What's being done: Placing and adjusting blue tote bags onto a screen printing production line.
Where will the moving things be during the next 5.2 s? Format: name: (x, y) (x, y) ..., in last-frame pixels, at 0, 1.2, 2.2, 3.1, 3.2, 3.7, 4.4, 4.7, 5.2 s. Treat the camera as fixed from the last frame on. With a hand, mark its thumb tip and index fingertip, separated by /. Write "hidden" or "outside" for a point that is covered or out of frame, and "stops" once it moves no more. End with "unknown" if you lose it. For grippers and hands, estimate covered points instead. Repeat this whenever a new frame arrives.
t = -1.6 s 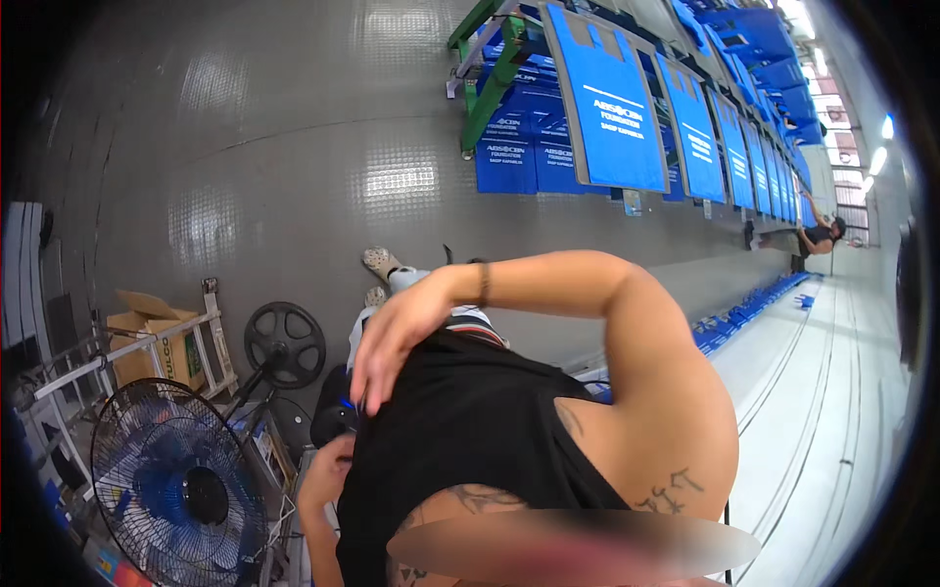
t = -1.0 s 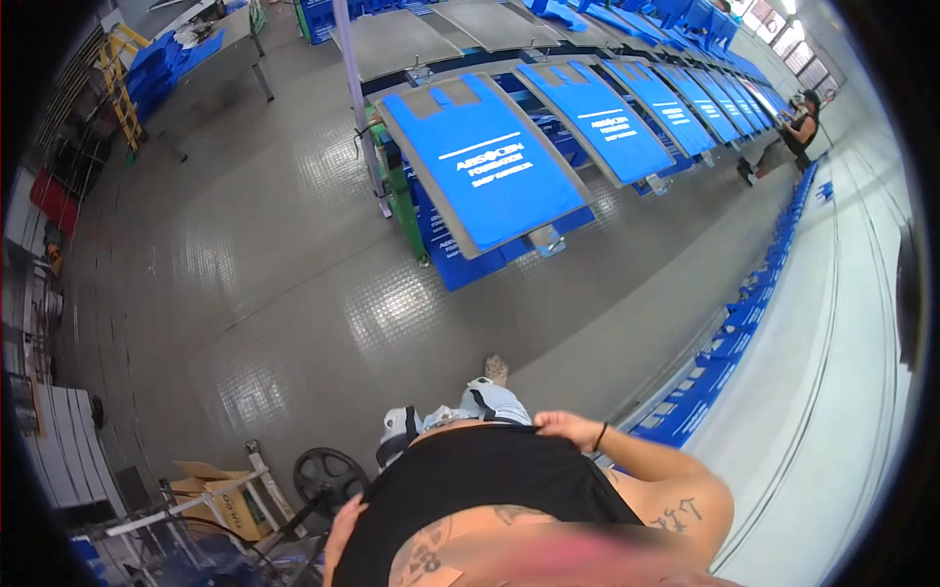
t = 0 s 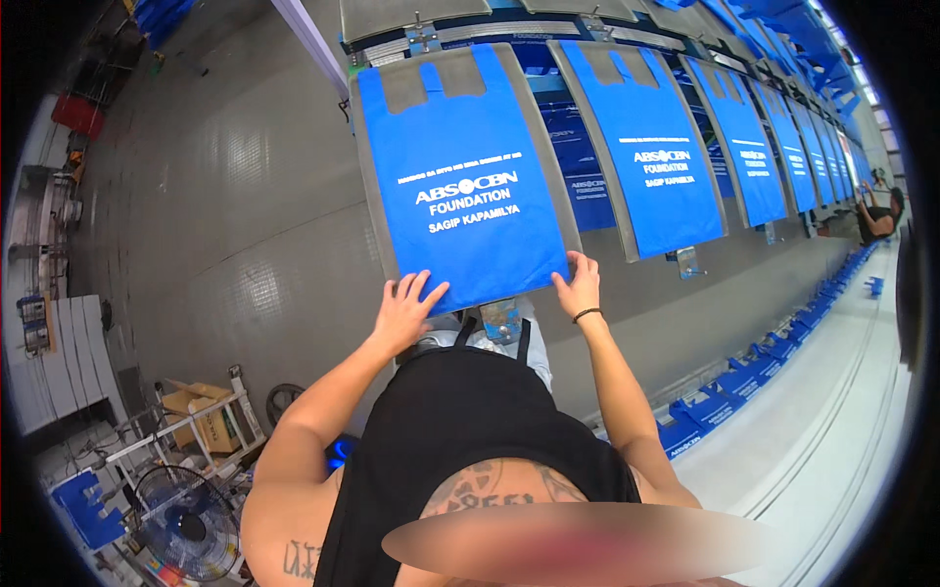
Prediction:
blue printed tote bag: (461, 183) (467, 194) (467, 194) (467, 195) (466, 195) (468, 189) (468, 104) (459, 88) (459, 136)
left hand: (428, 325)/(443, 286) (413, 292)/(408, 285) (386, 178)/(380, 179) (388, 178)/(384, 178) (387, 178)/(383, 178) (387, 173)/(376, 166) (335, 120)/(330, 103) (326, 61)/(322, 62) (340, 193)/(346, 177)
right hand: (556, 276)/(569, 258) (563, 258)/(559, 253) (528, 153)/(536, 150) (540, 172)/(547, 165) (541, 172)/(547, 165) (528, 140)/(533, 133) (589, 64)/(583, 48) (565, 20)/(565, 16) (588, 146)/(579, 136)

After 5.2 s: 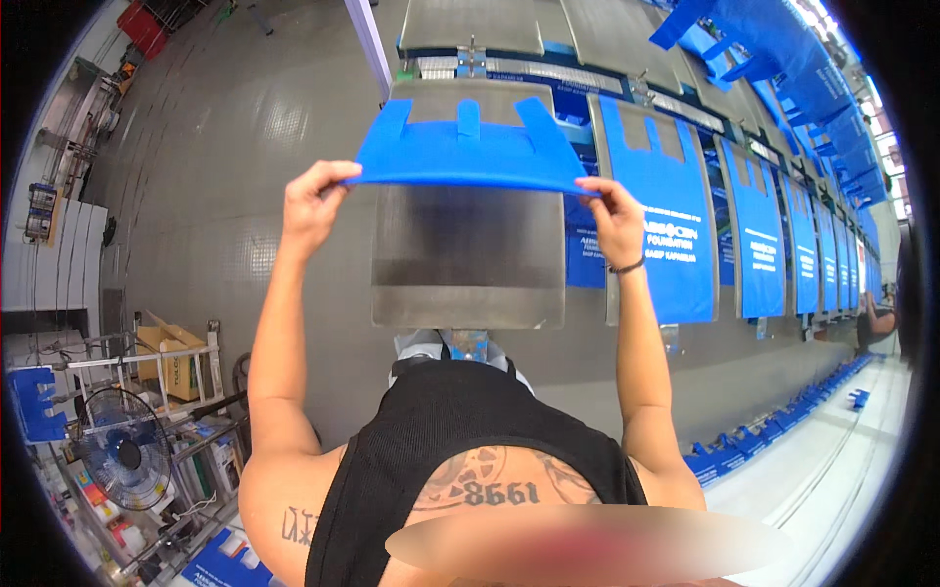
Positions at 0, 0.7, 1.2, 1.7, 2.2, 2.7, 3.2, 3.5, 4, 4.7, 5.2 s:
blue printed tote bag: (470, 158) (466, 210) (464, 210) (465, 207) (466, 207) (476, 229) (562, 446) (549, 459) (502, 343) (471, 277) (471, 276)
left hand: (349, 183)/(357, 170) (394, 180)/(388, 182) (384, 204)/(367, 204) (395, 227)/(383, 231) (401, 224)/(393, 227) (410, 230)/(415, 227) (519, 411)/(529, 406) (518, 418)/(526, 413) (455, 327)/(455, 323) (430, 273)/(428, 271) (427, 269)/(423, 266)
right hand: (592, 195)/(585, 184) (536, 183)/(546, 183) (557, 210)/(569, 223) (541, 222)/(547, 223) (542, 230)/(545, 225) (558, 254)/(559, 241) (577, 472)/(587, 462) (548, 493)/(555, 488) (520, 374)/(525, 367) (503, 284)/(510, 280) (501, 284)/(508, 281)

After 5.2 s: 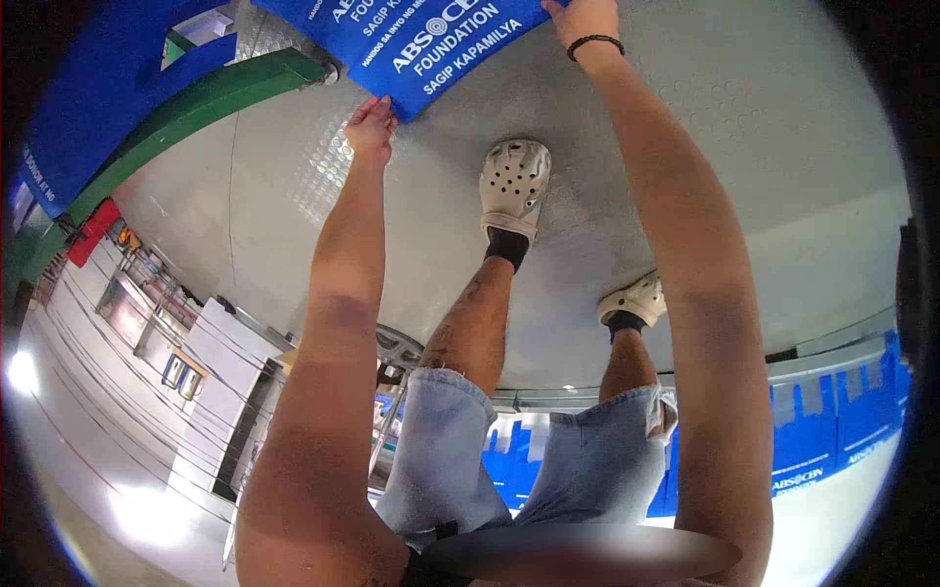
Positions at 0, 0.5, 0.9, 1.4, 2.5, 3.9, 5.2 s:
blue printed tote bag: (445, 47) (421, 47) stops
left hand: (387, 96)/(379, 96) (426, 157)/(410, 152) (670, 376)/(669, 342) unknown
right hand: outside (618, 186)/(623, 162) (661, 446)/(669, 433) (734, 585)/(747, 570) unknown

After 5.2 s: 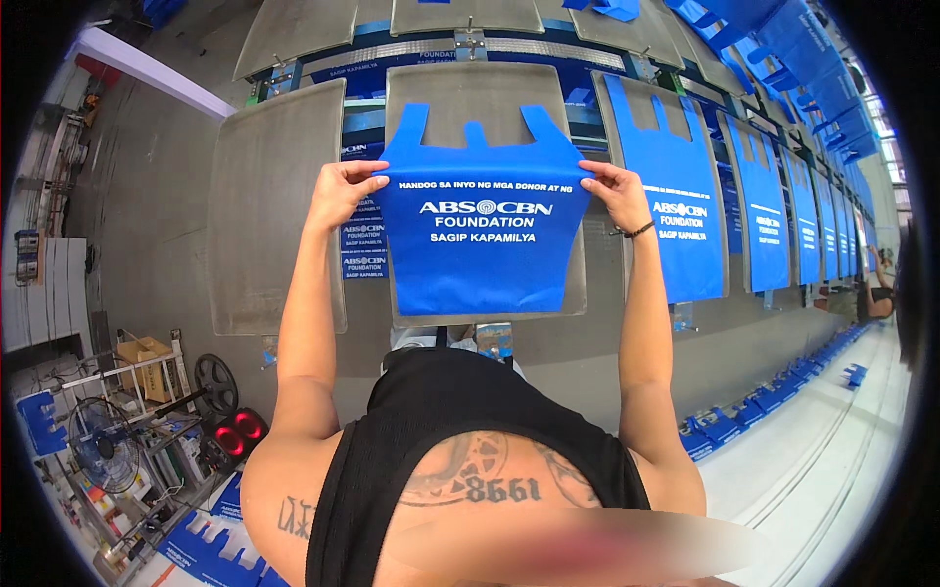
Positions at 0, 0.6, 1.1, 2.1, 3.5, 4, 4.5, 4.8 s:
blue printed tote bag: (482, 217) (492, 110) (481, 210) (478, 189) (471, 203) (602, 388) (530, 388) (472, 297)
left hand: (388, 179)/(387, 166) (350, 122)/(352, 115) (387, 211)/(386, 209) (403, 162)/(396, 163) (408, 225)/(406, 231) (539, 380)/(543, 362) (468, 361)/(467, 356) (416, 290)/(414, 287)
right hand: (584, 181)/(580, 166) (628, 147)/(622, 134) (573, 235)/(575, 224) (551, 215)/(561, 193) (559, 237)/(563, 233) (635, 433)/(645, 421) (530, 415)/(534, 412) (487, 308)/(490, 303)

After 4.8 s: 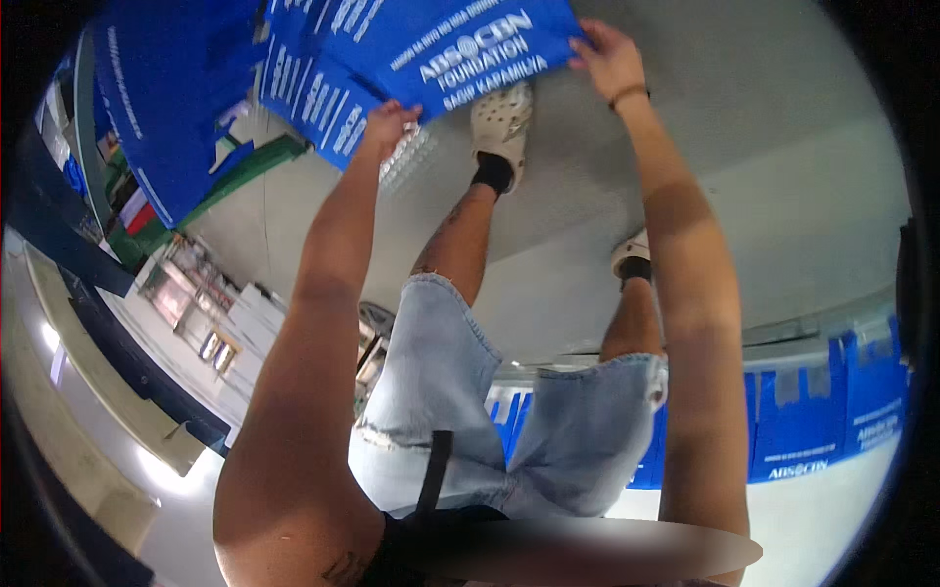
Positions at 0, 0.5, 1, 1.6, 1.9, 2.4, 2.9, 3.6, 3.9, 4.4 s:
blue printed tote bag: (470, 56) (392, 34) (403, 33) (393, 37) (388, 38) (377, 33) (377, 50) (377, 50) (377, 50) hidden
left hand: (423, 110)/(417, 107) (393, 93)/(384, 96) (409, 102)/(398, 111) (400, 96)/(389, 111) (403, 97)/(407, 99) (391, 95)/(392, 105) (423, 108)/(411, 110) (553, 441)/(551, 400) unknown
right hand: (571, 46)/(574, 29) outside (488, 10)/outside (488, 4)/outside (488, 4)/outside outside (579, 83)/(592, 72) (676, 463)/(683, 452) outside/(784, 562) unknown

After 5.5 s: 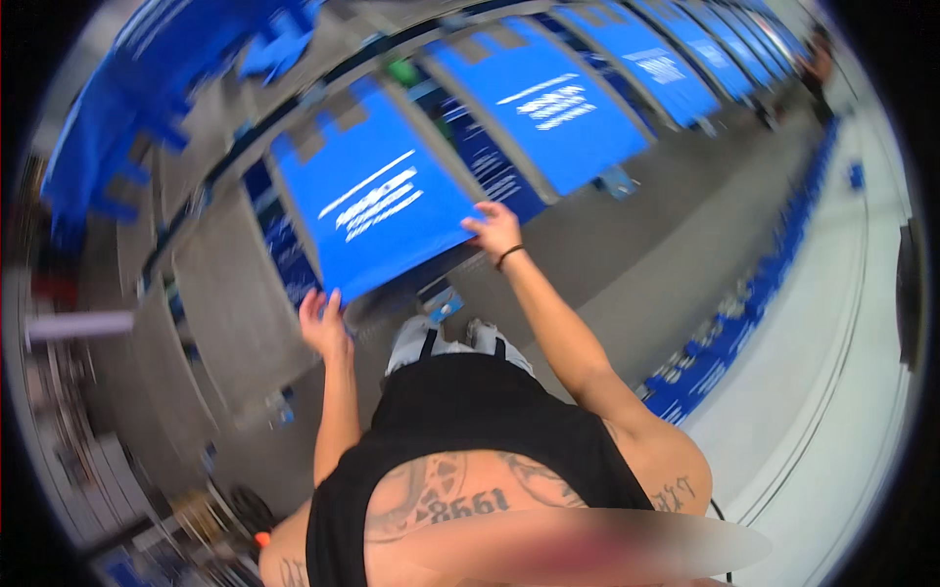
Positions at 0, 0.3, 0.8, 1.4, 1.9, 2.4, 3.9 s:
blue printed tote bag: (373, 198) (367, 201) (364, 195) (370, 202) (349, 177) (329, 140) (376, 217)
left hand: (336, 295)/(313, 289) (334, 280)/(315, 281) (318, 235)/(300, 229) (309, 206)/(310, 202) (265, 187)/(263, 179) (235, 158)/(235, 148) (309, 234)/(311, 237)
right hand: (464, 223)/(476, 207) (462, 205)/(469, 195) (449, 166)/(453, 159) (423, 138)/(423, 133) (408, 91)/(404, 83) (393, 54)/(389, 49) (437, 160)/(437, 154)

